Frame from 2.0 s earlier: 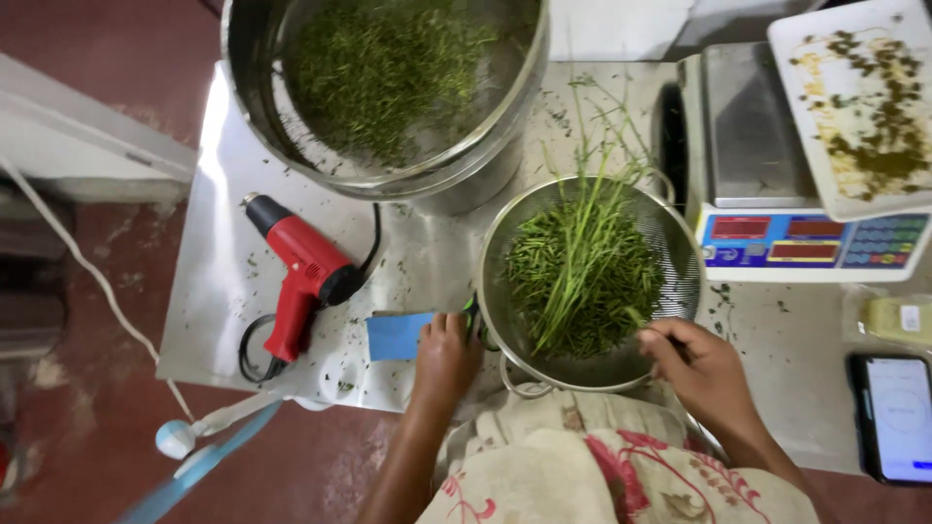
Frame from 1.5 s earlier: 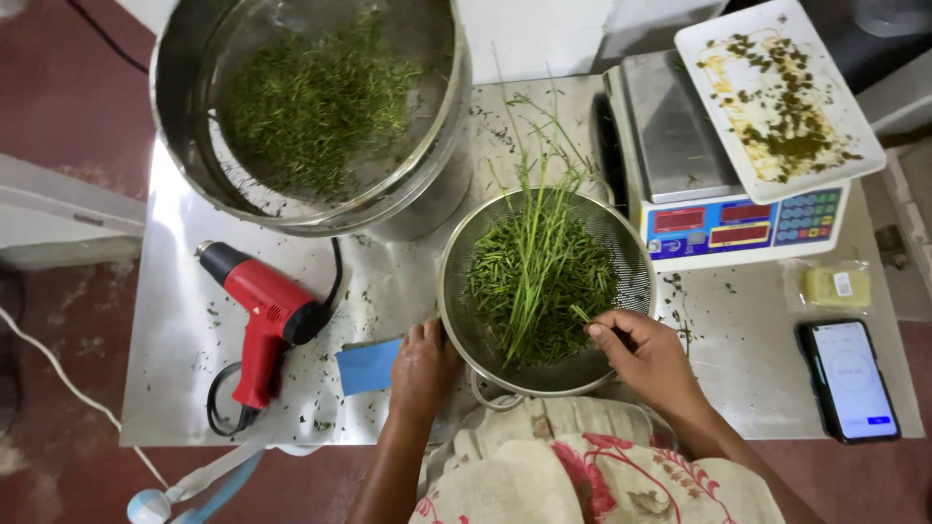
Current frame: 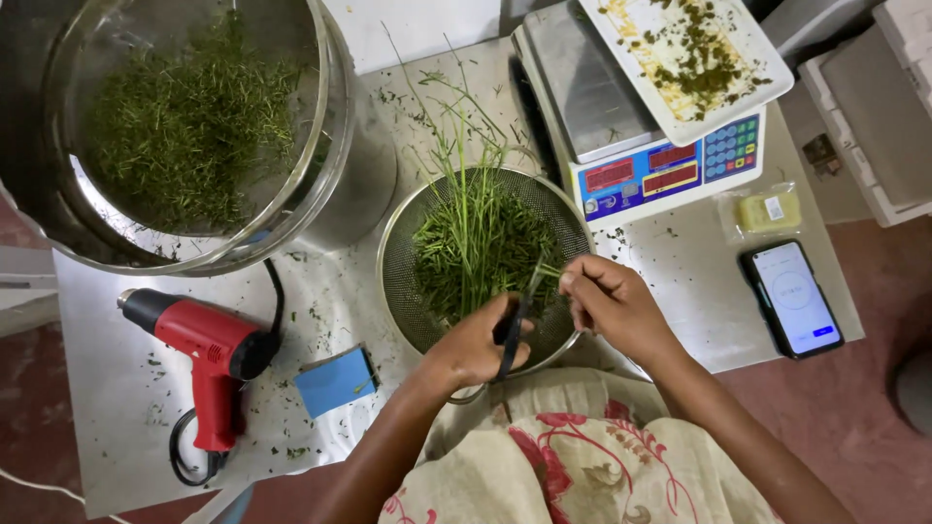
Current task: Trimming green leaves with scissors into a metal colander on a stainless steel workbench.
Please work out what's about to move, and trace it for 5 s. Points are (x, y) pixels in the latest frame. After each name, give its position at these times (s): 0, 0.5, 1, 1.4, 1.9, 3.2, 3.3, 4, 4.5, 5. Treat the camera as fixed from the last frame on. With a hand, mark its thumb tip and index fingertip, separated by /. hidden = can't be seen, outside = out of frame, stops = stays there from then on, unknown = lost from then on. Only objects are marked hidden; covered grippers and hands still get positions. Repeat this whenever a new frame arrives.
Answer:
black and green scissors: (514, 323) (523, 317) (518, 303) (511, 300) (512, 308) (397, 326) (382, 332) (375, 339) (381, 346) (382, 350)
bunch of long green stems: (473, 221) (473, 221) (473, 221) (473, 221) (473, 221) (473, 221) (473, 221) (510, 228) (511, 233) (500, 233)
left hand: (529, 351)/(531, 303) (534, 342)/(545, 306) (535, 333)/(542, 299) (525, 321)/(534, 310) (526, 338)/(531, 300) (428, 360)/(425, 308) (408, 367)/(407, 317) (399, 377)/(395, 326) (402, 381)/(399, 329) (405, 381)/(401, 331)
right hand: (567, 278)/(563, 297) (544, 277)/(545, 294) (537, 270)/(530, 279) (527, 271)/(521, 265) (522, 275)/(518, 271) (476, 285)/(506, 251) (459, 279)/(496, 247) (494, 256)/(502, 223) (495, 268)/(502, 226) (482, 268)/(494, 231)

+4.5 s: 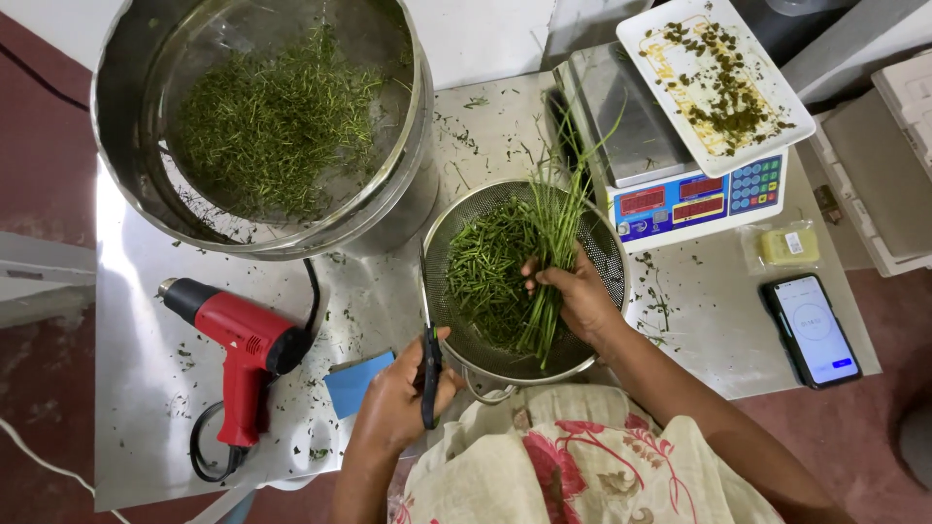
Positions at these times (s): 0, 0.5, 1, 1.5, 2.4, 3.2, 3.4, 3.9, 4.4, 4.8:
black and green scissors: (431, 345) (431, 350) (478, 307) (510, 262) (512, 266) (536, 309) (526, 293) (522, 297) (519, 296) (500, 306)
bunch of long green stems: (555, 247) (546, 246) (640, 227) (659, 226) (611, 226) (591, 216) (562, 226) (547, 229) (551, 224) (633, 210)
left hand: (450, 380)/(447, 331) (452, 381)/(447, 334) (506, 337)/(487, 296) (493, 299)/(495, 258) (516, 295)/(504, 255) (555, 342)/(557, 312) (545, 319)/(547, 294) (537, 325)/(545, 301) (536, 322)/(544, 309) (522, 349)/(528, 299)
right hand: (538, 280)/(545, 241) (526, 279)/(539, 245) (599, 231)/(600, 215) (610, 236)/(613, 226) (568, 258)/(572, 255) (548, 242)/(561, 245) (531, 257)/(544, 259) (527, 260)/(533, 261) (527, 254)/(537, 255) (594, 235)/(609, 236)

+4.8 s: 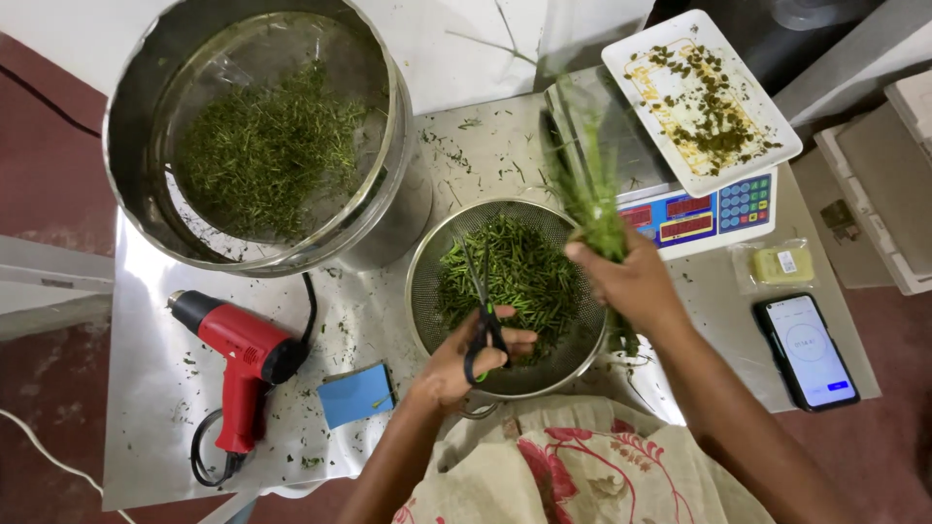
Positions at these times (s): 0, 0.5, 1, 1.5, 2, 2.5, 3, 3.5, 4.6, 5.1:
black and green scissors: (485, 317) (490, 322) (499, 313) (503, 317) (501, 318) (509, 317) (509, 317) (513, 317) (515, 330) (516, 327)
bunch of long green stems: (601, 226) (663, 325) (675, 348) (695, 337) (702, 329) (703, 345) (729, 330) (713, 341) (720, 333) (698, 346)
left hand: (505, 360)/(513, 311) (505, 356)/(513, 319) (521, 340)/(522, 318) (512, 344)/(522, 332) (527, 346)/(526, 322) (523, 341)/(529, 338) (521, 355)/(529, 315) (519, 351)/(530, 324) (524, 364)/(539, 341) (522, 335)/(538, 352)
right hand: (569, 249)/(585, 250) (651, 358)/(662, 298) (670, 383)/(670, 341) (690, 369)/(698, 322) (705, 361)/(718, 319) (704, 375)/(713, 334) (731, 366)/(736, 329) (721, 375)/(735, 328) (719, 367)/(732, 327) (701, 378)/(706, 339)

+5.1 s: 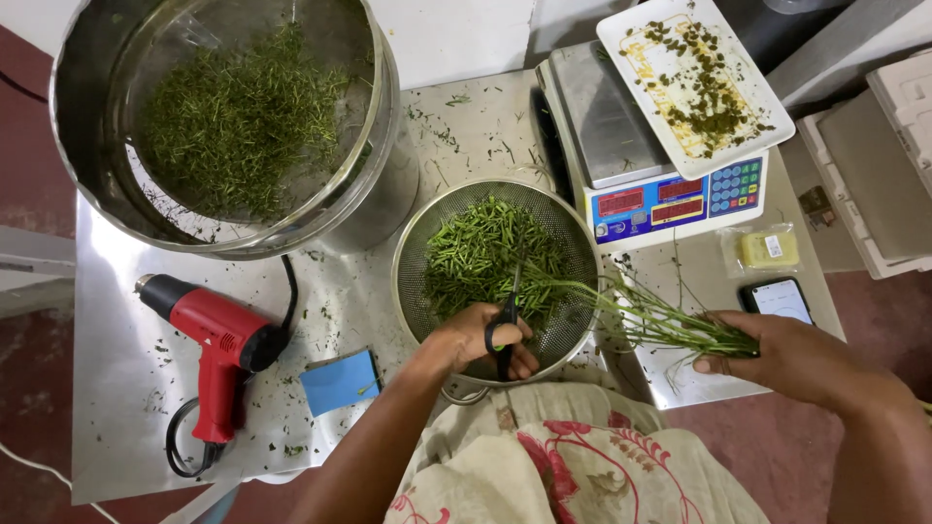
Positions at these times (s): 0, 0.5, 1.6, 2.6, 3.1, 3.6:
bunch of long green stems: (693, 332) (698, 327) (705, 317) (678, 340) stops
left hand: (514, 322)/(530, 339) (523, 334)/(521, 340) (511, 357)/(523, 317) (527, 337)/(533, 309) (523, 337)/(531, 320) (516, 342)/(533, 310)
right hand: (696, 365)/(700, 325) (701, 362)/(711, 317) (700, 351)/(711, 310) (679, 377)/(675, 329) (686, 381)/(681, 331) (682, 384)/(677, 340)

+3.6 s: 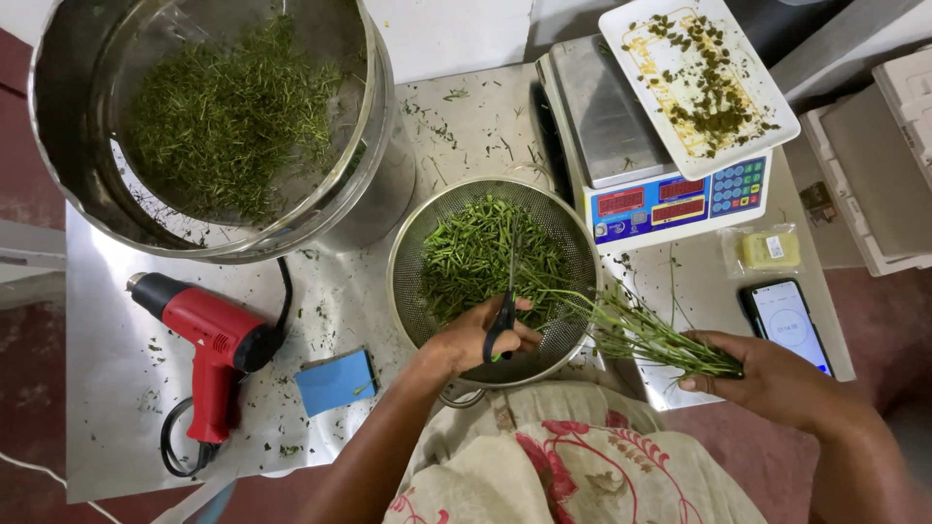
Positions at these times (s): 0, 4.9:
bunch of long green stems: (679, 348) (524, 426)
right hand: (681, 387)/(677, 342) (527, 462)/(538, 403)

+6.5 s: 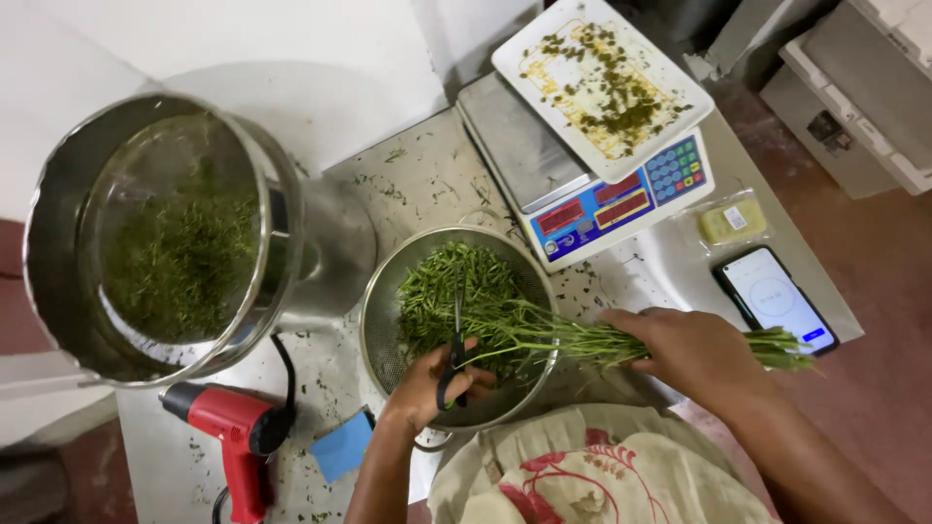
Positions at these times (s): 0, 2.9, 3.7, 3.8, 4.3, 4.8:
bunch of long green stems: (594, 341) (565, 339) (583, 337) (585, 327) (563, 354) (570, 327)
left hand: (477, 369)/(476, 338) (484, 389)/(509, 389) (472, 391)/(484, 341) (470, 391)/(483, 341) (471, 383)/(483, 339) (471, 375)/(488, 359)
right hand: (640, 374)/(600, 318) (607, 384)/(611, 332) (598, 379)/(586, 325) (597, 361)/(604, 310) (582, 386)/(572, 332) (604, 361)/(589, 311)

